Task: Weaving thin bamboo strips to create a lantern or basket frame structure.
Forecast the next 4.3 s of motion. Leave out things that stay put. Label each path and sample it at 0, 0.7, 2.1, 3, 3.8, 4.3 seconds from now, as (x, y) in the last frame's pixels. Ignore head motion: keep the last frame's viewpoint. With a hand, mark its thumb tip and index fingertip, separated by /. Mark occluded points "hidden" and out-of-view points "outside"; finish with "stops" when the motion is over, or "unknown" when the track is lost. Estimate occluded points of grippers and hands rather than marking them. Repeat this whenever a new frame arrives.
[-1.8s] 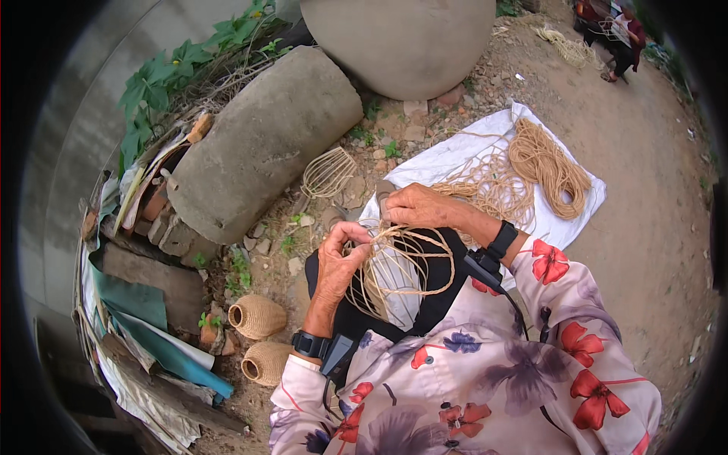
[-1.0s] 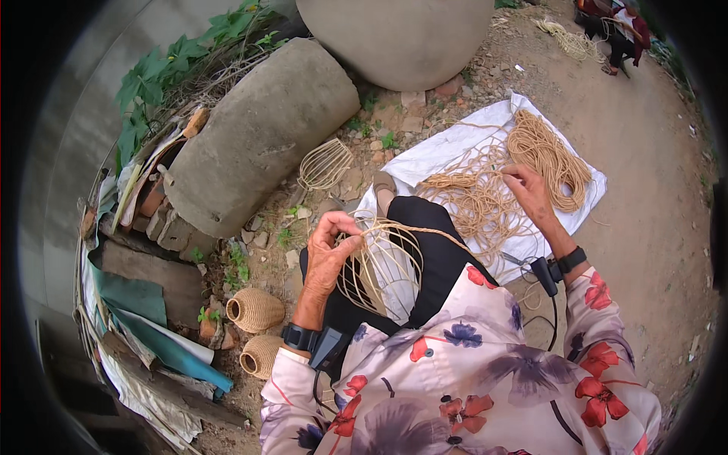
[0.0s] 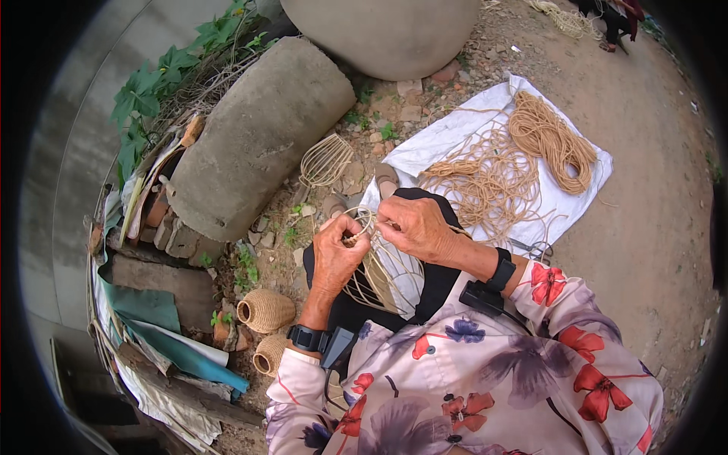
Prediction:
long tan weaving strand: (378, 223) (448, 223) (437, 181) (439, 236) (435, 225) (424, 219)
left hand: (362, 234)/(354, 234) (367, 229)/(363, 226) (366, 232)/(362, 218) (353, 220)/(329, 197) (377, 226)/(358, 196) (367, 249)/(358, 232)
right hand: (384, 226)/(390, 220) (388, 254)/(389, 245) (522, 190)/(522, 178) (486, 229)/(486, 218) (471, 233)/(469, 229) (389, 242)/(381, 254)

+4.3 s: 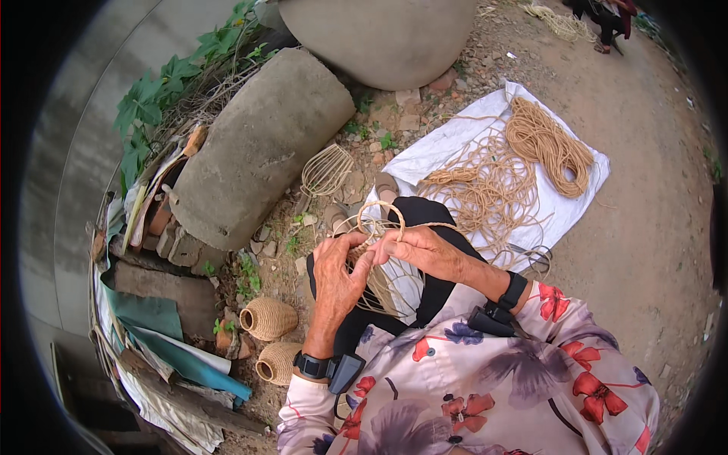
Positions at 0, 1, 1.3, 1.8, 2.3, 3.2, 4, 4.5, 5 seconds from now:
open ribbed basket frame: (384, 273) (387, 269) (386, 266) (370, 269) (378, 266) stops
long tan weaving strand: (423, 225) (447, 238) (424, 243) (478, 229) (435, 252) (383, 234) (362, 239) (471, 169) (411, 213)
left hand: (369, 255)/(360, 239) (371, 254)/(363, 248) (372, 254)/(365, 247) (342, 248)/(337, 244) (347, 235)/(349, 240) (356, 239)/(348, 227) (355, 246)/(355, 240) stops
right hand: (389, 247)/(382, 259) (484, 212)/(476, 182) (381, 218)/(379, 206) (641, 220)/(640, 229) (426, 195)/(417, 181) (392, 252)/(401, 247) (377, 243)/(378, 236) (585, 97)/(601, 95) (413, 199)/(414, 192)

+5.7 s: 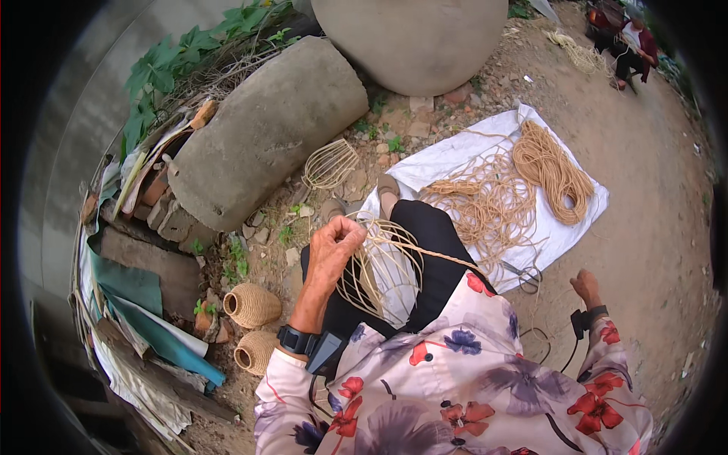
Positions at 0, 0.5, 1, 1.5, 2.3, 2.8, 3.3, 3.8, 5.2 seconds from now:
long tan weaving strand: (449, 258) (402, 248) (366, 230) (439, 233) (448, 236) (393, 244) (486, 240) (424, 228) (451, 244)
left hand: (362, 230)/(360, 236) (366, 237)/(358, 239) (362, 238)/(352, 236) (376, 226)/(369, 236) (372, 228)/(370, 227) (377, 239)/(373, 232) (376, 246)/(368, 233) (358, 226)/(364, 212) (352, 231)/(348, 208)
right hand: (574, 277)/(578, 275) (424, 259)/(426, 253) (381, 242)/(383, 235) (382, 268)/(381, 252) (382, 253)/(380, 243) (394, 247)/(397, 239) (633, 224)/(615, 189) (420, 287)/(428, 273) (578, 260)/(583, 262)

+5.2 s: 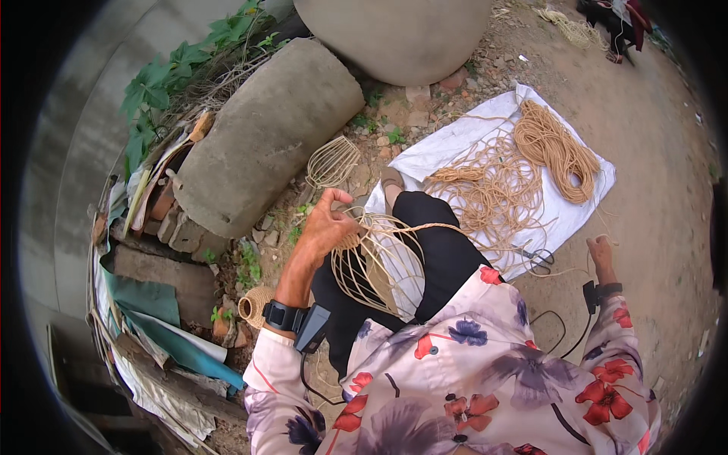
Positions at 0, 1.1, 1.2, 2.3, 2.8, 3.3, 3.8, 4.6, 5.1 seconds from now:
long tan weaving strand: (461, 231) (366, 229) (365, 230) (435, 200) (381, 195) (383, 239) (390, 232) stops
left hand: (353, 227)/(348, 205) (364, 230)/(359, 227) (364, 229)/(361, 227) (362, 234)/(359, 230) (359, 233)/(357, 230) (353, 227)/(359, 233) (369, 233)/(362, 234) stops
right hand: (590, 240)/(595, 242) (372, 221)/(373, 213) (373, 220)/(373, 213) (609, 202)/(614, 195) (407, 190)/(410, 193) (402, 255)/(399, 243) (404, 239)/(414, 236) (395, 234)/(399, 226) (396, 233)/(398, 227)

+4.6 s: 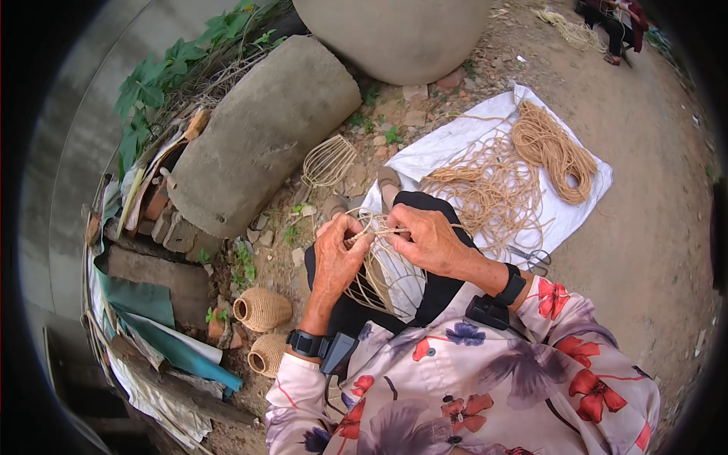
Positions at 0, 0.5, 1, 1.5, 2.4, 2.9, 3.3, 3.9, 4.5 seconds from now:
open ribbed basket frame: (381, 264) (381, 266) (371, 266) (376, 267) (355, 248) (369, 250) (367, 253) (363, 264) (385, 275)
long tan weaving strand: (392, 231) (387, 232) (435, 220) (438, 214) (411, 230) (429, 248) (394, 248) (482, 265) (375, 249)
left hand: (367, 236)/(355, 234) (369, 236)/(358, 235) (374, 236)/(370, 225) (374, 237)/(368, 230) (300, 241)/(294, 239) (342, 243)/(336, 224) (338, 248)/(334, 230) (342, 251)/(339, 239) (376, 262)/(374, 250)
right hand: (393, 236)/(397, 228) (394, 235)/(397, 229) (383, 256)/(385, 248) (389, 251)/(386, 242) (467, 242)/(480, 232) (527, 217)/(529, 211) (433, 266)/(448, 267) (579, 218)/(587, 214) (385, 243)/(389, 250)

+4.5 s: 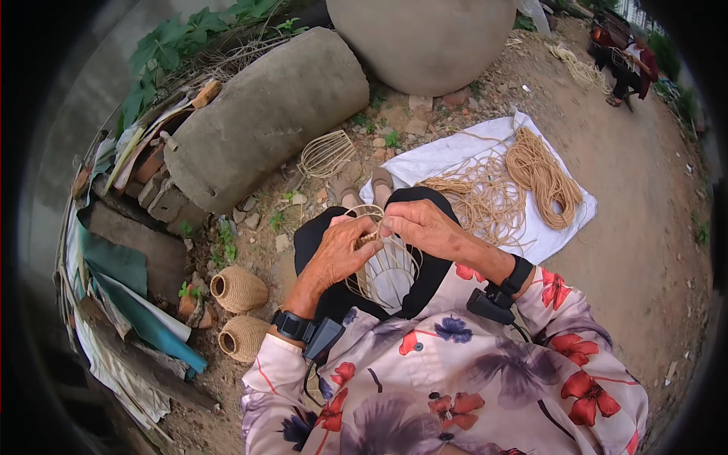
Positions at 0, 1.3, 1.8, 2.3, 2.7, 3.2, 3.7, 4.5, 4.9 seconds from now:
long tan weaving strand: (375, 233) (243, 263) (268, 280) (360, 227) (373, 216) (363, 213) (343, 227) (345, 208) (347, 202)
left hand: (372, 247)/(371, 236) (142, 295)/(142, 290) (143, 343)/(137, 340) (355, 255)/(360, 247) (378, 244)/(372, 239) (370, 242)/(376, 222) (361, 250)/(374, 229) (371, 246)/(381, 225) (375, 234)/(381, 219)
right hand: (389, 225)/(390, 235) (414, 208)/(414, 199) (357, 225)/(365, 220) (398, 242)/(403, 244) (406, 238)/(404, 243) (399, 246)/(404, 240) (389, 246)/(391, 240) (391, 262)/(391, 252) (380, 253)/(381, 252)

